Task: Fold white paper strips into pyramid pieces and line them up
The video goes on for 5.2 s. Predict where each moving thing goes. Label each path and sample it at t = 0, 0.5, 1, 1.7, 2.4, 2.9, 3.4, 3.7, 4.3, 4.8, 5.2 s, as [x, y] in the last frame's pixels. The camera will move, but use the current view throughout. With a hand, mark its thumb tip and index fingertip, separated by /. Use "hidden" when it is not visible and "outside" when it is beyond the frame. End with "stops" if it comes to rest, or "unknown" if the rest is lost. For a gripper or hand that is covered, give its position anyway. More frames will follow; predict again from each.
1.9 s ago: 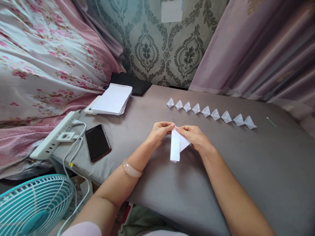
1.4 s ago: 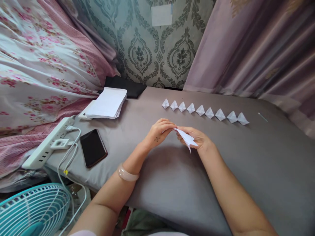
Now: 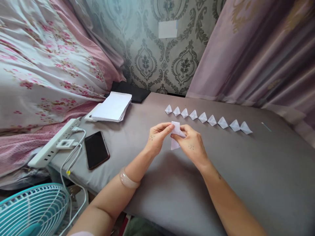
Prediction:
white folded paper piece: [176, 134] [170, 137] [172, 138] [170, 139] [173, 143] [174, 144] [174, 145] [173, 146] [172, 146] stops
right hand: [172, 134]/[175, 130] [174, 131]/[172, 127] [177, 129]/[175, 124] [174, 131]/[169, 122] [176, 129]/[174, 125] [177, 128]/[176, 125] [177, 129]/[175, 127] [178, 129]/[175, 128] [175, 129]/[173, 130] [172, 130]/[176, 135] [171, 132]/[168, 128]

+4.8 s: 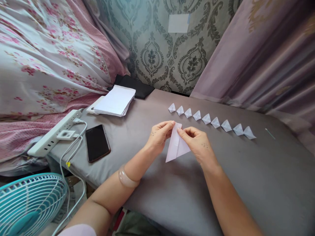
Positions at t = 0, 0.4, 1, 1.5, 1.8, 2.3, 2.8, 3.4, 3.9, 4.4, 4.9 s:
white folded paper piece: [177, 144] [174, 145] [176, 144] [175, 145] [172, 145] [170, 146] [175, 145] [177, 149] [180, 154] [185, 163] [190, 162]
left hand: [176, 122]/[177, 125] [175, 123]/[175, 126] [178, 126]/[176, 127] [177, 126]/[176, 127] [175, 125]/[174, 128] [177, 125]/[176, 127] [179, 125]/[177, 127] [179, 128]/[176, 132] [182, 134]/[179, 136] [192, 146]/[185, 146] [195, 144]/[189, 145]
right hand: [178, 129]/[180, 135] [176, 132]/[173, 127] [177, 130]/[177, 129] [177, 130]/[176, 124] [177, 131]/[174, 124] [182, 137]/[174, 122] [183, 126]/[178, 128] [176, 131]/[175, 136] [178, 136]/[178, 140] [186, 147]/[185, 149] [190, 147]/[189, 149]

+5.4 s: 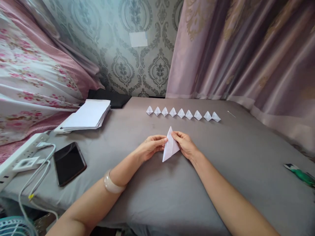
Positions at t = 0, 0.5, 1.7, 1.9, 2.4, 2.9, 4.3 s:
white folded paper piece: [170, 146] [170, 146] [163, 142] [163, 140] [163, 138] [163, 140] [166, 140]
left hand: [169, 140]/[170, 140] [170, 141]/[170, 140] [159, 138]/[162, 142] [161, 139]/[161, 132] [163, 139]/[165, 133] [161, 133]/[165, 133] [160, 138]/[160, 139]
right hand: [171, 133]/[170, 135] [172, 133]/[171, 135] [168, 140]/[167, 133] [169, 140]/[165, 134] [173, 140]/[166, 128] [174, 144]/[163, 132] [171, 137]/[170, 139]

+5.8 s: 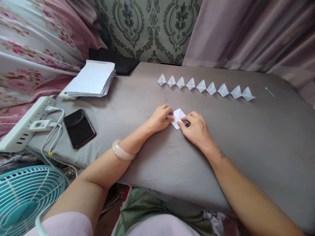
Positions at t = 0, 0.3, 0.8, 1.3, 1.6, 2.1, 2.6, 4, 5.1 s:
white folded paper piece: [178, 118] [176, 118] [177, 118] [178, 118] [178, 118] [178, 118] [179, 118] [177, 118] [182, 107]
left hand: [173, 119]/[173, 116] [168, 117]/[171, 117] [169, 122]/[173, 120] [173, 118]/[174, 121] [173, 116]/[172, 119] [172, 113]/[171, 117] [171, 113]/[168, 116] [175, 103]/[170, 101] [180, 109]/[177, 111]
right hand: [179, 122]/[180, 122] [179, 123]/[177, 116] [185, 125]/[178, 121] [183, 128]/[178, 120] [183, 120]/[179, 120] [187, 116]/[184, 118] [188, 116]/[190, 120] [185, 123]/[182, 115] [186, 111]/[186, 109]

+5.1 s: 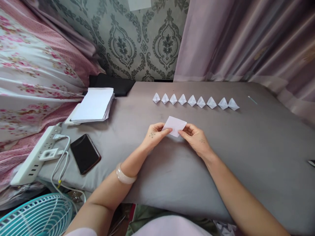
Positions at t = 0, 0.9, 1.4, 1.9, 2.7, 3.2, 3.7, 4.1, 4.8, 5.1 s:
left hand: [173, 129]/[171, 130] [168, 134]/[171, 134] [168, 132]/[167, 133] [166, 131]/[164, 132] [166, 130]/[163, 132] [166, 130]/[171, 125] [166, 131]/[175, 131] [158, 127]/[163, 126] [164, 131]/[162, 130] [167, 131]/[164, 130]
right hand: [178, 130]/[179, 127] [183, 135]/[177, 134] [182, 134]/[181, 136] [182, 132]/[184, 136] [181, 132]/[185, 136] [182, 133]/[186, 135] [176, 136]/[171, 133] [170, 140]/[170, 131] [173, 139]/[171, 133] [173, 132]/[173, 136]

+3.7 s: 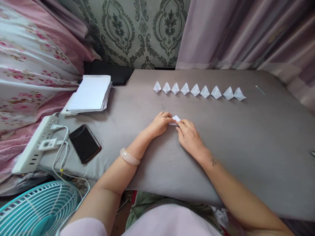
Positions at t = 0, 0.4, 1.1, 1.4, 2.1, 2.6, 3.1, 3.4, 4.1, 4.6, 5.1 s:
white folded paper piece: [175, 120] [173, 120] [173, 120] [173, 121] [177, 122] [179, 125] [182, 121] [178, 117] [176, 114] [182, 116] [180, 124]
left hand: [167, 122]/[177, 122] [159, 117]/[164, 117] [165, 122]/[163, 121] [168, 122]/[165, 121] [171, 124]/[170, 122] [178, 121]/[174, 121] [178, 122]/[175, 117] [175, 119]/[174, 119] [174, 117]/[172, 117] [179, 121]/[178, 119] [178, 121]/[177, 125]
right hand: [178, 127]/[173, 123] [171, 131]/[171, 122] [175, 130]/[173, 123] [175, 123]/[175, 127] [177, 124]/[177, 122] [179, 122]/[180, 116] [183, 117]/[182, 119] [189, 114]/[186, 112] [183, 120]/[177, 117] [183, 114]/[180, 118] [183, 121]/[179, 128]

